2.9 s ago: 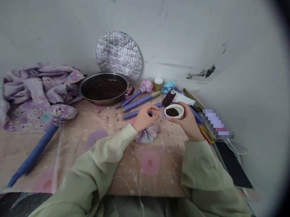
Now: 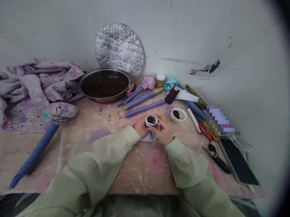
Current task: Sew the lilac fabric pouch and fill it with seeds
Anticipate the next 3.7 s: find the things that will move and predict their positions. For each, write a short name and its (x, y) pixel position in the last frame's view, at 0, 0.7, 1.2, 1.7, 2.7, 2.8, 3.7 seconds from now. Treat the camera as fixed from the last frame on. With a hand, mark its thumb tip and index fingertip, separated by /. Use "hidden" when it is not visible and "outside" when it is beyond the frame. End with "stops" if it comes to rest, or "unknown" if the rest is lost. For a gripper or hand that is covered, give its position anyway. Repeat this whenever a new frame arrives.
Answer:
left hand: (156, 126)/(156, 121) (160, 122)/(157, 115) (166, 118)/(160, 111) (168, 120)/(165, 113) (150, 126)/(146, 127) (151, 126)/(145, 127) (150, 128)/(144, 129)
right hand: (148, 126)/(148, 119) (148, 134)/(151, 120) (152, 127)/(154, 124) (151, 123)/(151, 118) (151, 122)/(151, 119) stops

